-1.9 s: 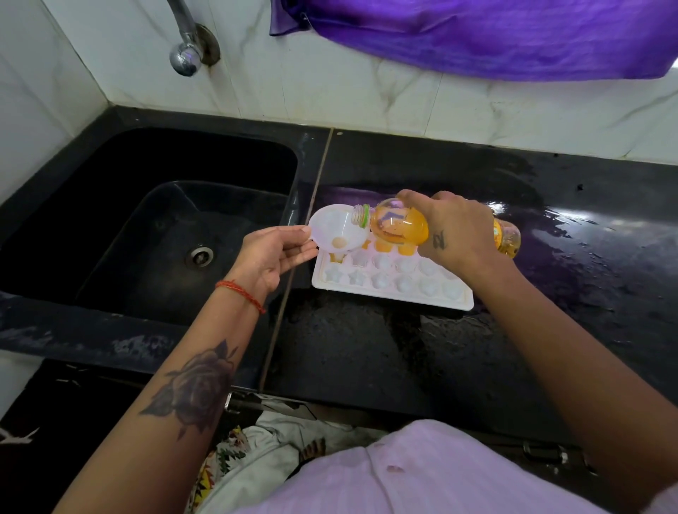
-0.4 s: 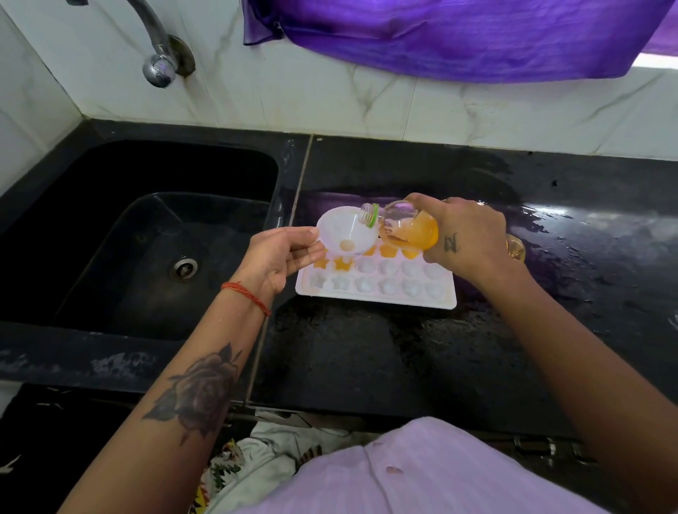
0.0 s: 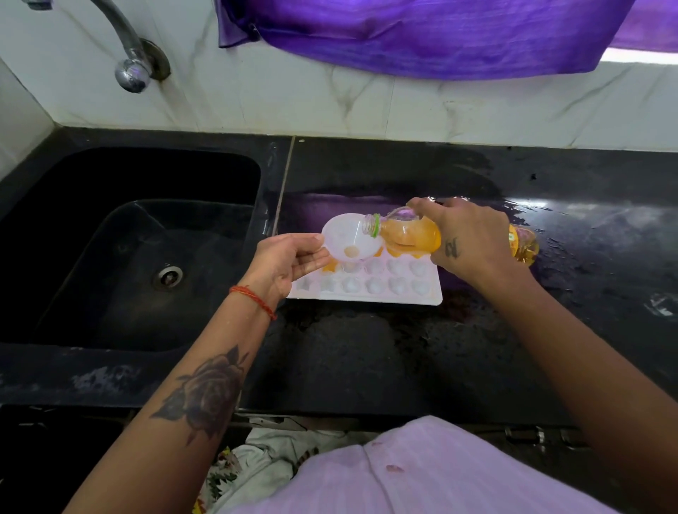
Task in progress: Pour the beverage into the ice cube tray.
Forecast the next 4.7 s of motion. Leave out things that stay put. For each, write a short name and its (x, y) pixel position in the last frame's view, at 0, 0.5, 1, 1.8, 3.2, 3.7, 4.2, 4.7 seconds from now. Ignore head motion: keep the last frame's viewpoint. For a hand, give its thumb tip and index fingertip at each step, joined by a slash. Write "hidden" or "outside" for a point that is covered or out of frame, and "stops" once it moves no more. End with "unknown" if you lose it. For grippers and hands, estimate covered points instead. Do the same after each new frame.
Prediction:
plastic bottle of orange drink: (456, 235) (457, 238) (464, 239) (466, 241) (482, 245) (483, 245) (490, 243) (508, 249)
small white plastic funnel: (351, 238) (352, 240) (356, 234) (356, 232) (376, 238) (377, 242) (383, 234) (399, 237)
left hand: (323, 245)/(323, 241) (325, 246)/(324, 243) (328, 239)/(328, 237) (327, 238)/(327, 237) (347, 243)/(347, 241) (349, 246)/(349, 244) (354, 239)/(354, 236) (368, 240)/(370, 237)
right hand: (433, 238)/(411, 199) (434, 240)/(412, 200) (432, 243)/(419, 200) (437, 246)/(423, 204) (460, 244)/(440, 205) (461, 242)/(440, 202) (464, 251)/(451, 200) (470, 248)/(466, 202)

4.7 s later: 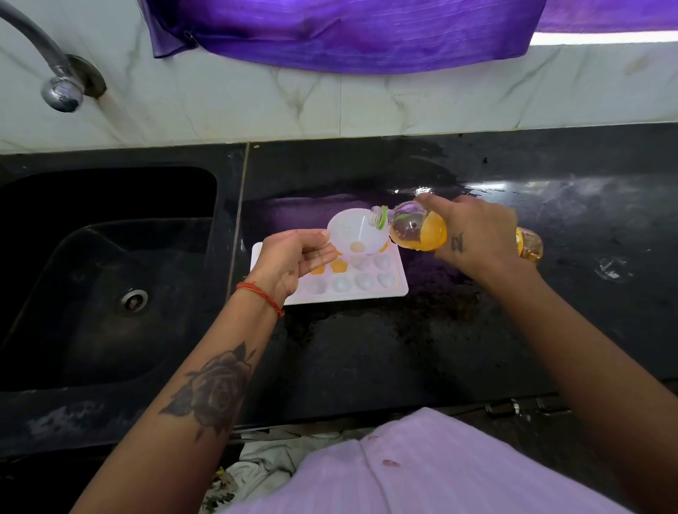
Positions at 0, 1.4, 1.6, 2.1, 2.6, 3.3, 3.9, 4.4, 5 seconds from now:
plastic bottle of orange drink: (462, 233) (449, 230) (448, 230) (461, 233) (469, 235) (474, 236) (498, 244) (496, 241) (454, 230)
small white plastic funnel: (357, 233) (342, 233) (342, 233) (354, 234) (362, 237) (369, 232) (390, 236) (387, 235) (362, 232)
left hand: (327, 239)/(329, 237) (313, 240)/(313, 237) (312, 240)/(312, 237) (325, 239)/(325, 238) (333, 243)/(334, 241) (339, 237)/(340, 235) (361, 239)/(362, 238) (360, 238)/(361, 236) (330, 239)/(332, 237)
right hand: (427, 237)/(417, 192) (423, 230)/(404, 190) (421, 230)/(403, 189) (435, 233)/(416, 191) (436, 235)/(421, 193) (448, 251)/(437, 198) (468, 238)/(454, 204) (466, 236)/(452, 201) (429, 249)/(415, 190)

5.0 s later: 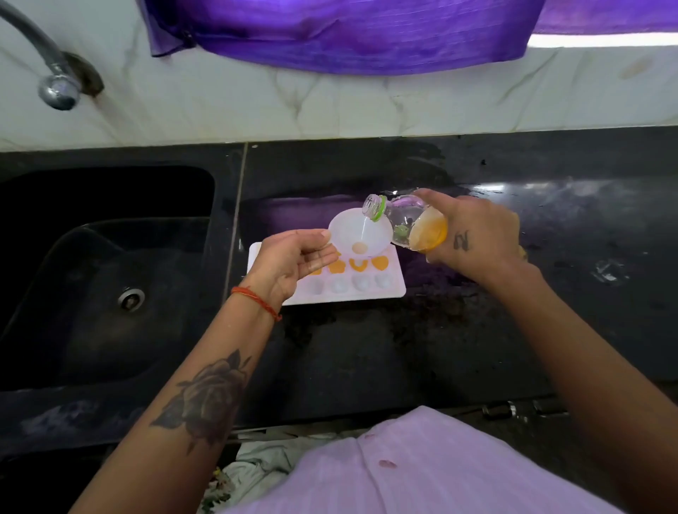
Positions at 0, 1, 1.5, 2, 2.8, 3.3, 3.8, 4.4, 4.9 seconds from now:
plastic bottle of orange drink: (451, 231) (360, 248) (363, 246) (366, 246) (391, 249) (391, 248) (389, 249) (418, 255) (419, 253)
small white plastic funnel: (359, 233) (258, 269) (259, 267) (259, 267) (280, 262) (282, 264) (282, 260) (308, 260) (308, 262)
left hand: (327, 240)/(329, 237) (226, 281)/(226, 277) (227, 280)/(227, 276) (227, 280)/(227, 276) (248, 273)/(247, 271) (252, 273)/(250, 272) (251, 271)/(248, 269) (280, 267)/(276, 266) (279, 270)/(275, 268)
right hand: (427, 250)/(413, 191) (342, 255)/(313, 217) (344, 241)/(309, 211) (347, 243)/(316, 213) (372, 254)/(344, 215) (367, 243)/(336, 210) (367, 255)/(342, 217) (398, 253)/(369, 218) (391, 249)/(363, 218)

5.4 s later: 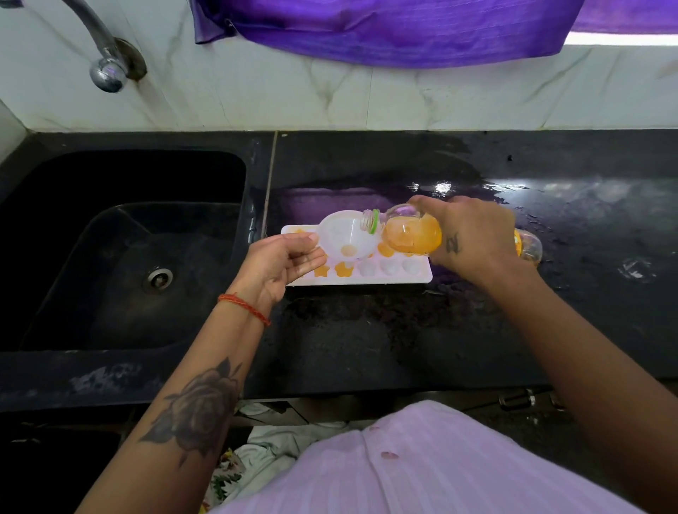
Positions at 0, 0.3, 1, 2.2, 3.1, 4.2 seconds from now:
plastic bottle of orange drink: (457, 235) (473, 240) (480, 241) (510, 247) (544, 253) (497, 230)
small white plastic funnel: (347, 235) (364, 238) (369, 240) (395, 239) (424, 241) (420, 234)
left hand: (318, 244)/(315, 242) (333, 246)/(331, 243) (339, 246)/(336, 244) (365, 243)/(363, 240) (395, 242)/(392, 239) (388, 235)/(387, 234)
right hand: (423, 237)/(410, 199) (442, 233)/(426, 200) (453, 232)/(429, 201) (479, 238)/(460, 202) (505, 242)/(493, 210) (472, 248)/(475, 184)

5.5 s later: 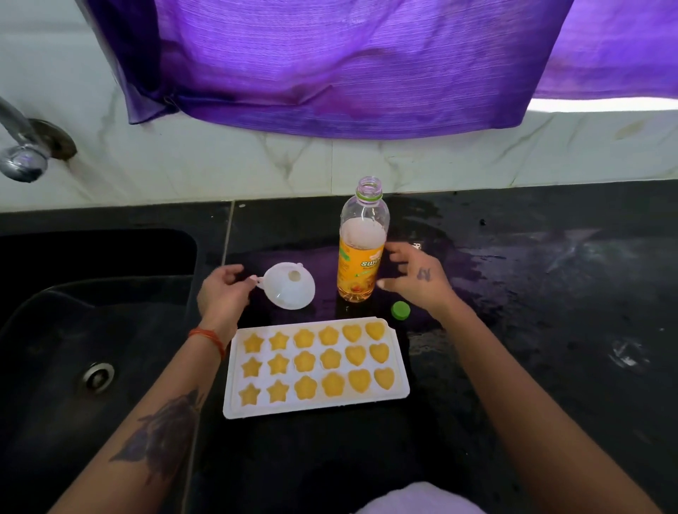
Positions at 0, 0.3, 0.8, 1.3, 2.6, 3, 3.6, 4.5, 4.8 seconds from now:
small white plastic funnel: (288, 285) (268, 279) stops
green bottle cap: (400, 309) (398, 313) (393, 169) (366, 186) (373, 168) (370, 179) (372, 192) stops
left hand: (252, 278)/(241, 269) (338, 245)/(309, 200) (391, 235)/(355, 176) (392, 231)/(374, 193) (388, 244)/(363, 195) (388, 242)/(363, 193) (378, 245)/(362, 197) (388, 248)/(362, 191) (381, 255)/(359, 197)
right hand: (376, 285)/(385, 244) (404, 323)/(380, 306) (389, 185)/(372, 159) (365, 183)/(346, 181) (377, 176)/(348, 165) (352, 188)/(373, 179) (355, 182)/(387, 182) (355, 182)/(373, 169) (361, 195)/(377, 187)

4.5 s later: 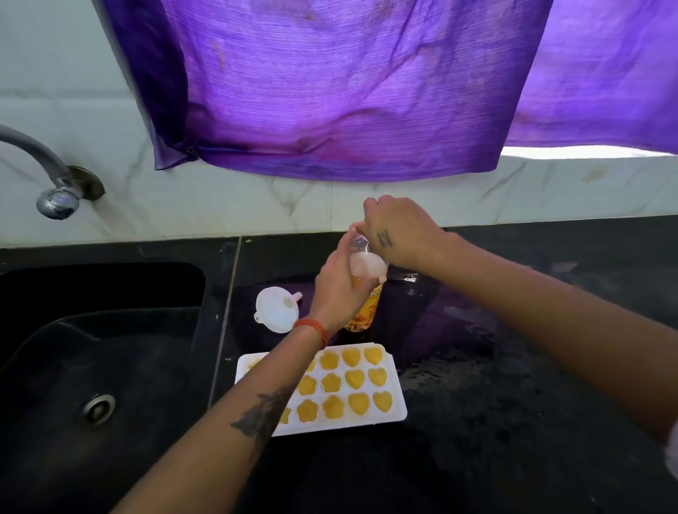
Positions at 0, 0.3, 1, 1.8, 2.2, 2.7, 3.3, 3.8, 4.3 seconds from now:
plastic bottle of orange drink: (364, 281) (362, 282) (365, 282) (366, 282) (364, 272) (341, 203) stops
small white plastic funnel: (278, 308) (278, 308) (278, 308) (278, 308) (282, 312) (281, 314) (278, 283) (272, 237) (269, 245)
green bottle cap: (368, 227) (368, 226) (371, 224) (374, 226) (367, 214) (338, 154) (345, 158) stops
left hand: (383, 276)/(359, 226) (377, 282)/(357, 232) (381, 282)/(364, 231) (351, 287)/(334, 240) (302, 282)/(290, 269) (310, 307)/(288, 291) (294, 279)/(294, 272) (276, 227)/(269, 219) (267, 250)/(250, 231)
right hand: (353, 219)/(368, 208) (358, 229)/(372, 223) (364, 226)/(367, 213) (373, 282)/(391, 264) (343, 294)/(375, 262) (326, 223)/(351, 199) (343, 255)/(355, 240) (365, 334)/(360, 325) (374, 348)/(361, 344)

